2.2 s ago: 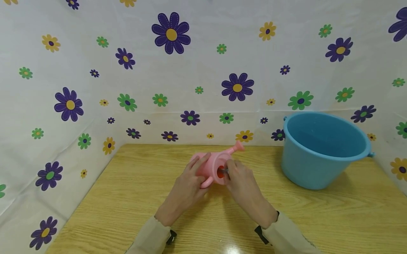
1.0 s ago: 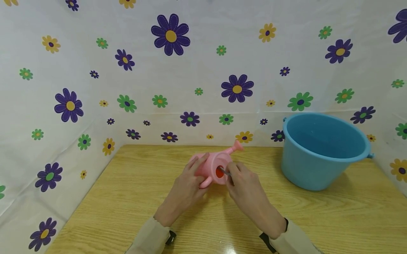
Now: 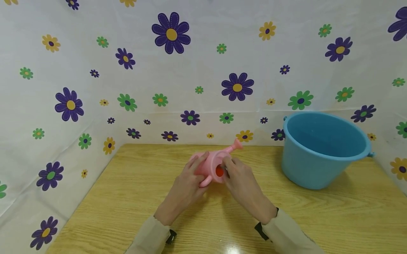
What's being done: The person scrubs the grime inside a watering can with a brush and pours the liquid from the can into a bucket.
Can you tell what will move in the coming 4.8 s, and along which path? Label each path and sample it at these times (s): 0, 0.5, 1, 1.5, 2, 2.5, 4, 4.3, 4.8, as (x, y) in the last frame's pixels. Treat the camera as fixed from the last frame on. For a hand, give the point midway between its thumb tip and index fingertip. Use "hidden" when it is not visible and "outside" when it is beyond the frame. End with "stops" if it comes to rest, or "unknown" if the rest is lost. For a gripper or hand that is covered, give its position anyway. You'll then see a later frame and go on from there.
right hand: (215, 167) (217, 169) (219, 170) (219, 168) (216, 168) (219, 169) (216, 173) stops

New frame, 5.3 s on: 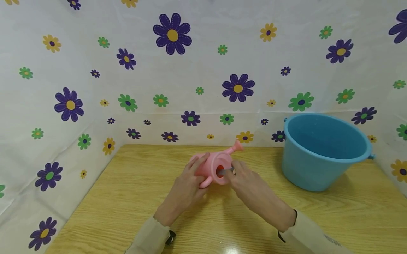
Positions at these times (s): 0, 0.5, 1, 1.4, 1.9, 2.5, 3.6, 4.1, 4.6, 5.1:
right hand: (223, 175) (225, 175) (219, 175) (218, 175) (222, 176) (225, 174) (217, 173) (215, 173) (218, 174) (221, 173)

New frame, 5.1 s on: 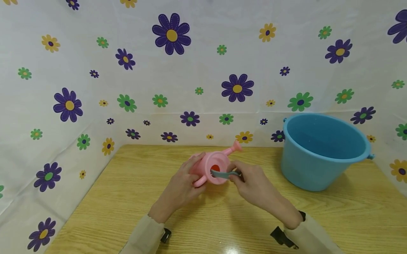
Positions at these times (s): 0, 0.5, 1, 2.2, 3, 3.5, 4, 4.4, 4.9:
right hand: (220, 174) (222, 172) (215, 169) (219, 169) (216, 168) (213, 168) (213, 167) (216, 167) (221, 167)

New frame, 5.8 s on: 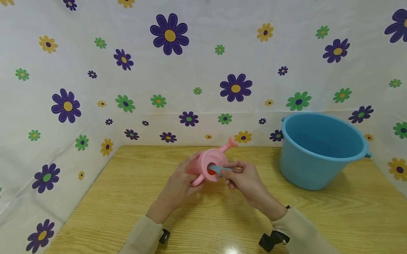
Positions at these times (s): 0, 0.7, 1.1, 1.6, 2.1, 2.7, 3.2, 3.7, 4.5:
right hand: (214, 167) (212, 165) (211, 165) (217, 169) (221, 171) (215, 169) (211, 169) (213, 169) (220, 169)

